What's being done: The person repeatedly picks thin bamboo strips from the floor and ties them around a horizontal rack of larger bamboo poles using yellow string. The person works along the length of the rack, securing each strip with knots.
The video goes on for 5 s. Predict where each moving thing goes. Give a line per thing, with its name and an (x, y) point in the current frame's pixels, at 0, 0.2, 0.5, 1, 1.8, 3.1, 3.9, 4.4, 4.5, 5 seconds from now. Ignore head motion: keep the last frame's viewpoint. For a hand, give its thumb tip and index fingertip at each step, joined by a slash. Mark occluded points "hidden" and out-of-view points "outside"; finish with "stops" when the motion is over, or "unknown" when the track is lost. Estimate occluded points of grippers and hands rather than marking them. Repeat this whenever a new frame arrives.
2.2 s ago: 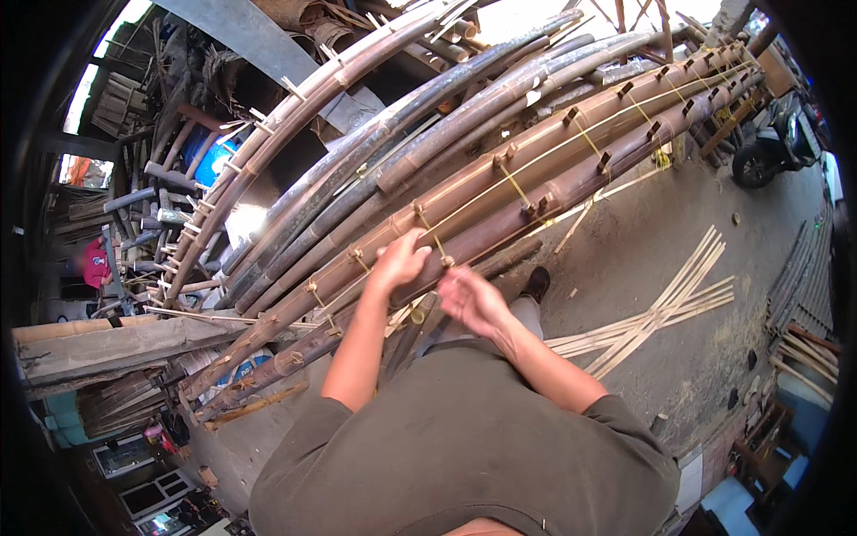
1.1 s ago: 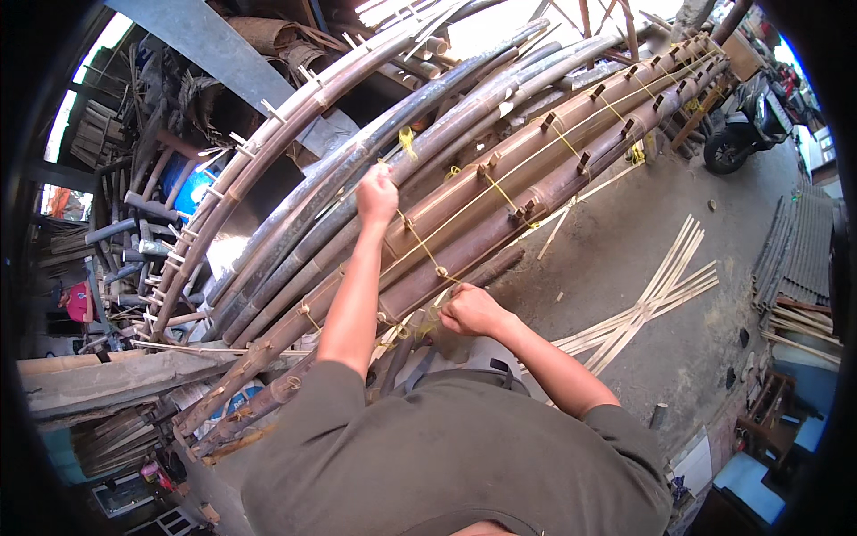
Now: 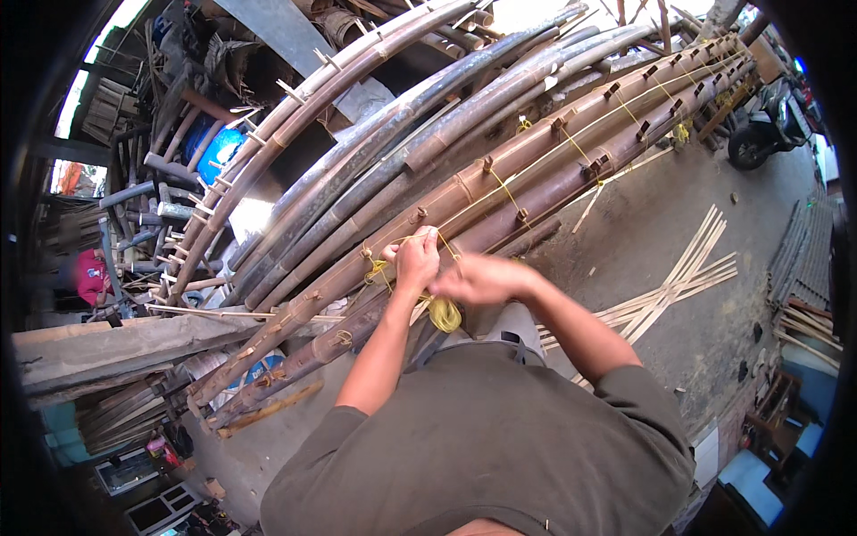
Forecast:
yellow string: (442, 308) (441, 305) (446, 243) (378, 276) (401, 294) (586, 194) (592, 184) (604, 193) stops
left hand: (436, 232)/(434, 233) (422, 197)/(434, 201) (407, 168)/(400, 166) (383, 269)/(379, 263) (357, 209)/(368, 212) (574, 200)/(569, 189) (585, 189)/(585, 191) (596, 194)/(594, 197) (596, 194)/(595, 198) (592, 188)/(593, 190)
right hand: (435, 290)/(463, 296) (439, 296)/(459, 305) (439, 312)/(442, 303) (325, 283)/(331, 297) (397, 336)/(415, 335) (585, 201)/(588, 204) (598, 190)/(592, 198) (623, 184)/(624, 197) (627, 188)/(628, 201) (643, 208)/(643, 208)

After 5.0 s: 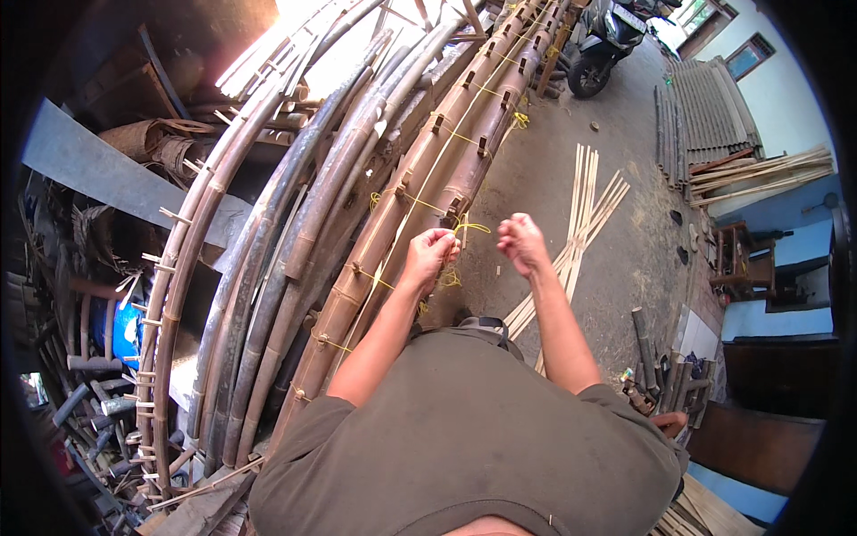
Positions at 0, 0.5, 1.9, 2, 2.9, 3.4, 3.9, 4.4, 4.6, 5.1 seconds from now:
yellow string: (465, 229) (470, 228) (468, 219) (469, 222) (494, 272) (455, 345) (374, 462) hidden hidden hidden
left hand: (453, 234)/(455, 234) (460, 236)/(462, 237) (442, 220)/(434, 219) (428, 220)/(422, 224) (497, 303)/(491, 285) (455, 350)/(456, 342) (368, 491)/(355, 475) (277, 506)/(282, 513) (278, 518)/(287, 520) (380, 381)/(385, 386)
right hand: (508, 220)/(508, 221) (465, 233)/(462, 237) (488, 218)/(493, 217) (510, 217)/(515, 219) (553, 287)/(552, 287) (457, 343)/(452, 335) (381, 455)/(379, 448) (438, 414)/(438, 405) (466, 377)/(467, 371) (529, 268)/(527, 269)

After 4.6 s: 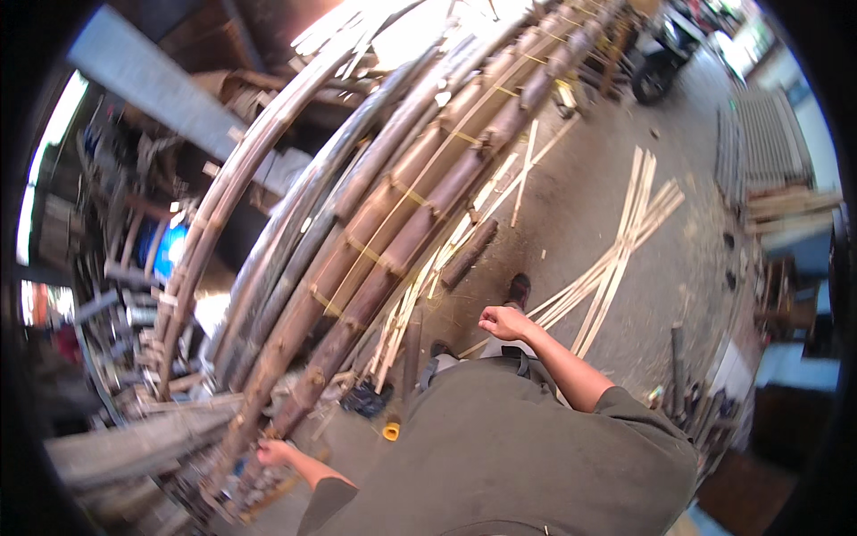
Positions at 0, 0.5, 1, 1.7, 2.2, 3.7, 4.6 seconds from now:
small bundle of yellow string: (564, 94) (564, 94) (551, 92) (555, 121) (571, 91) (578, 49) (598, 271)
left hand: (257, 440)/(265, 446) (398, 322)/(402, 330) (523, 208)/(513, 205) (550, 136)/(542, 135) (569, 100)/(570, 103) (507, 96)/(481, 86) outside
right hand: (481, 324)/(484, 320) (562, 228)/(560, 230) (552, 95)/(553, 88) (559, 128)/(563, 131) (578, 100)/(575, 106) (658, 69)/(663, 71) (529, 169)/(519, 177)

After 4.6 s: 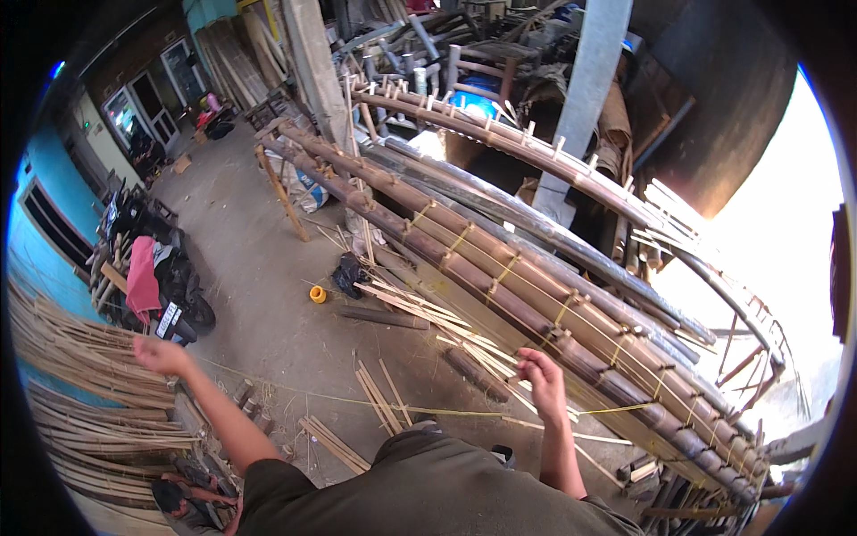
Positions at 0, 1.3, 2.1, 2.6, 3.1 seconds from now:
small bundle of yellow string: (428, 410) (368, 235) (424, 295) hidden hidden
left hand: (141, 340)/(139, 335) (344, 223)/(352, 216) (319, 168)/(313, 164) (389, 290)/(384, 295) (486, 361)/(484, 353)
right hand: (530, 363)/(522, 354) (378, 242)/(382, 242) (397, 273)/(401, 277) (447, 347)/(447, 352) (493, 451)/(482, 449)

